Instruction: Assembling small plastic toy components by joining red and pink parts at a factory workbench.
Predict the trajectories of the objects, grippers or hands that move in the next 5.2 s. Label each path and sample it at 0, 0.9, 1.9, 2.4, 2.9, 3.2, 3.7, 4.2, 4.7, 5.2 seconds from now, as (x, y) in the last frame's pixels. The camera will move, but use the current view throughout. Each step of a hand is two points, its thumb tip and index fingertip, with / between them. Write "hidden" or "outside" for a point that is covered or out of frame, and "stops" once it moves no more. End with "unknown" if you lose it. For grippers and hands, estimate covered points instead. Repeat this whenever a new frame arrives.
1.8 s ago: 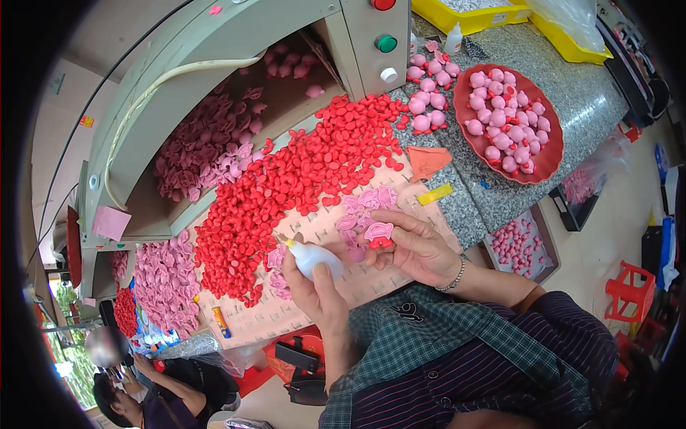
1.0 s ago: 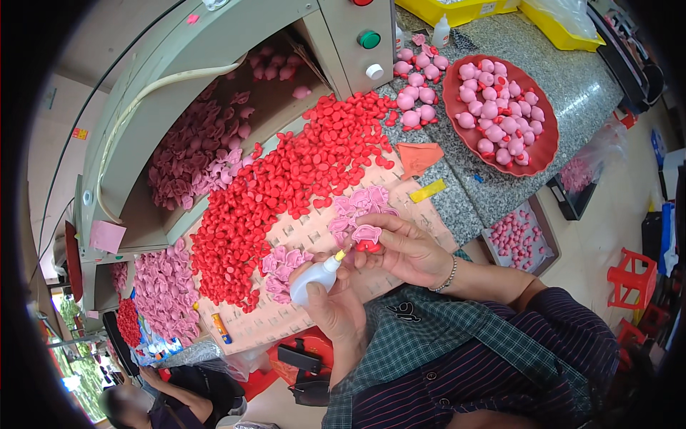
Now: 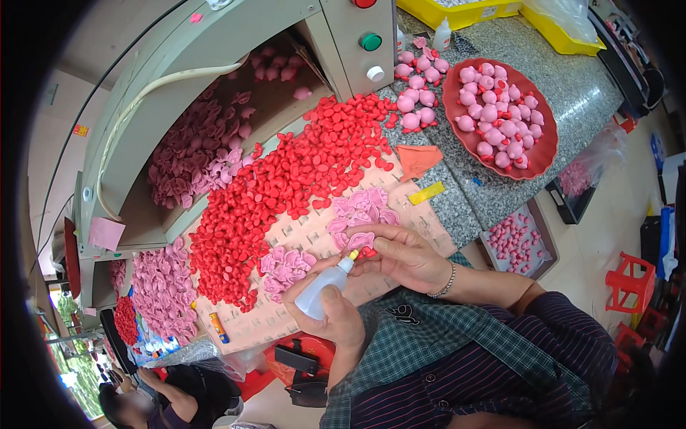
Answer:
white glue bottle with yellow tip: (323, 290) (317, 287) (317, 285) (313, 282) (319, 285) (313, 283) (309, 284) (311, 289) (318, 296) (319, 298)
left hand: (326, 289)/(310, 279) (318, 284)/(307, 276) (317, 279)/(307, 276) (312, 275)/(307, 271) (326, 274)/(310, 273) (316, 273)/(306, 271) (310, 274)/(303, 271) (313, 279)/(303, 276) (325, 283)/(307, 284) (327, 285)/(309, 286)

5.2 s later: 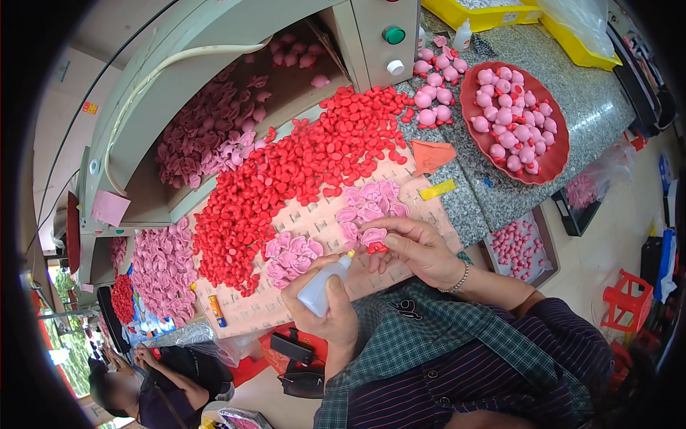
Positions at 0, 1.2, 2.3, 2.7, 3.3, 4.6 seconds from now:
white glue bottle with yellow tip: (324, 286) (330, 281) (333, 280) (333, 279) (332, 280) (340, 277)
pink toy half with red feet: (374, 239) (379, 225) (377, 228) (378, 227) (378, 225) (374, 230)
left hand: (333, 273)/(314, 273) (333, 274)/(317, 271) (341, 268)/(322, 269) (341, 268)/(322, 269) (339, 268)/(321, 268) (348, 269)/(327, 267)
right hand: (386, 239)/(366, 227) (396, 224)/(373, 213) (394, 229)/(372, 214) (395, 228)/(372, 214) (394, 225)/(372, 212) (391, 230)/(369, 217)

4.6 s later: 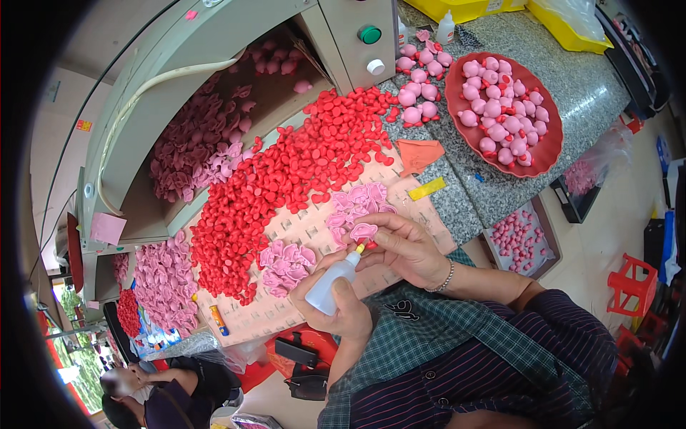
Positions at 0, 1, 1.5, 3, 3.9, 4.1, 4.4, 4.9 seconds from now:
left hand: (337, 276)/(317, 274) (351, 280)/(327, 279) (353, 280)/(328, 280) (341, 277)/(317, 274) (331, 276)/(314, 273) (329, 275)/(312, 272) (329, 272)/(313, 270) (325, 267)/(310, 266)

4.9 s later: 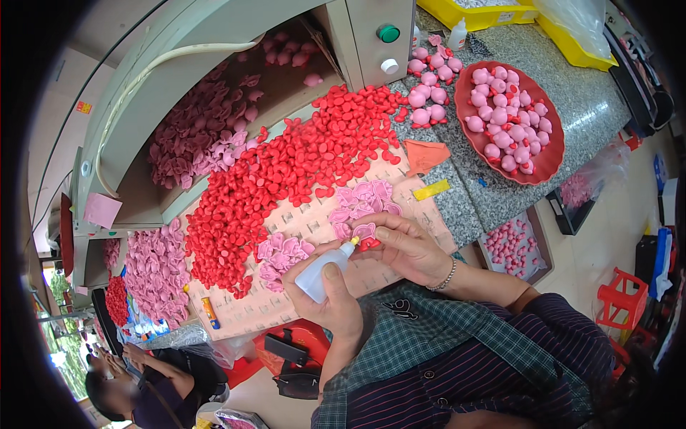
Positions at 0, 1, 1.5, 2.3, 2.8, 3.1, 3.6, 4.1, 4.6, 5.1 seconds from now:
white glue bottle with yellow tip: (323, 272) (336, 285) (337, 285) (295, 269) (308, 225) (310, 214) stops
pink toy half with red feet: (364, 234) (369, 219) (370, 218) (378, 219) (381, 232) (386, 231) (381, 235) (378, 241) (371, 250) (365, 259)
pink toy shell half: hidden hidden hidden hidden hidden hidden (301, 282) (322, 281) (323, 288) (327, 282)
left hand: (328, 262)/(312, 260) (347, 281)/(322, 276) (349, 279)/(327, 276) (275, 281)/(281, 257) (321, 222)/(295, 214) (324, 213)/(299, 206) (303, 285)/(284, 287) (323, 284)/(318, 283) (330, 290)/(310, 289) (332, 289)/(317, 277)
right hand: (382, 230)/(356, 222) (388, 218)/(366, 201) (390, 219)/(367, 200) (399, 219)/(374, 200) (399, 226)/(371, 216) (401, 225)/(375, 214) (397, 226)/(372, 215) (394, 231)/(369, 222) (387, 238)/(358, 233) (381, 247)/(356, 244)

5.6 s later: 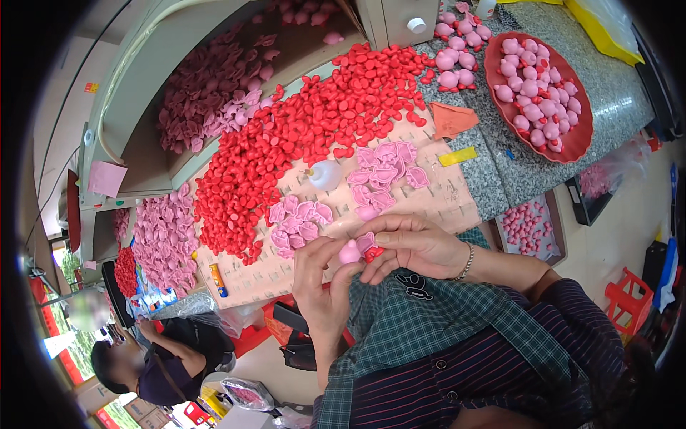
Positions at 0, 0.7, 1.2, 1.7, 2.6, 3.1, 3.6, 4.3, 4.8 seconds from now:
pink toy half with red feet: (368, 246) (368, 242) (364, 241) (361, 231) (359, 225) (361, 226) (362, 226) (363, 233) (364, 241)
pink toy shell half: (349, 252) (360, 244) (358, 241) (356, 227) (356, 219) (359, 221) (359, 220) (360, 227) (361, 237)
left hand: (349, 262)/(338, 243) (361, 253)/(354, 232) (357, 250)/(352, 230) (362, 243)/(350, 216) (359, 231)/(351, 206) (360, 233)/(351, 211) (362, 228)/(351, 208) (367, 236)/(353, 219) (373, 237)/(360, 226)
right hand: (382, 234)/(357, 235) (382, 232)/(359, 232) (377, 232)/(356, 230) (373, 219)/(355, 220) (375, 212)/(358, 211) (375, 214)/(357, 212) (377, 213)/(359, 211) (374, 221)/(360, 218) (369, 226)/(361, 228)

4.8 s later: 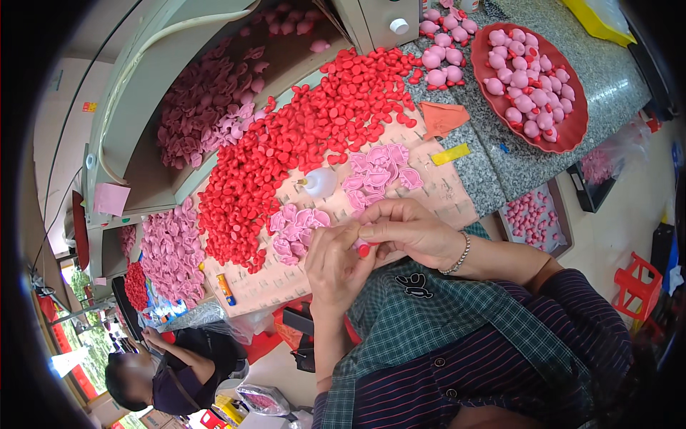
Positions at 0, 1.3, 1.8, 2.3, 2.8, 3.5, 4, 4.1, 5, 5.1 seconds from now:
pink toy half with red feet: (362, 245) (366, 236) (357, 240) (360, 254) (358, 256) (356, 258) (356, 255) (358, 248) (363, 228) (367, 229)
pink toy shell half: (359, 241) (362, 233) (354, 236) (355, 252) (354, 255) (353, 259) (353, 254) (356, 247) (360, 223) (365, 223)
left hand: (372, 240)/(358, 230) (356, 240)/(352, 238) (352, 243)/(347, 240) (349, 255)/(341, 225) (354, 259)/(334, 234) (362, 267)/(339, 239) (360, 265)/(340, 237) (358, 257)/(341, 231) (376, 245)/(341, 221) (377, 244)/(356, 219)
right hand: (366, 230)/(359, 232) (368, 223)/(361, 224) (360, 226)/(355, 227) (359, 266)/(348, 215) (359, 271)/(325, 237) (364, 267)/(348, 246) (365, 264)/(346, 244) (365, 261)/(353, 223) (375, 219)/(355, 215) (378, 218)/(359, 214)

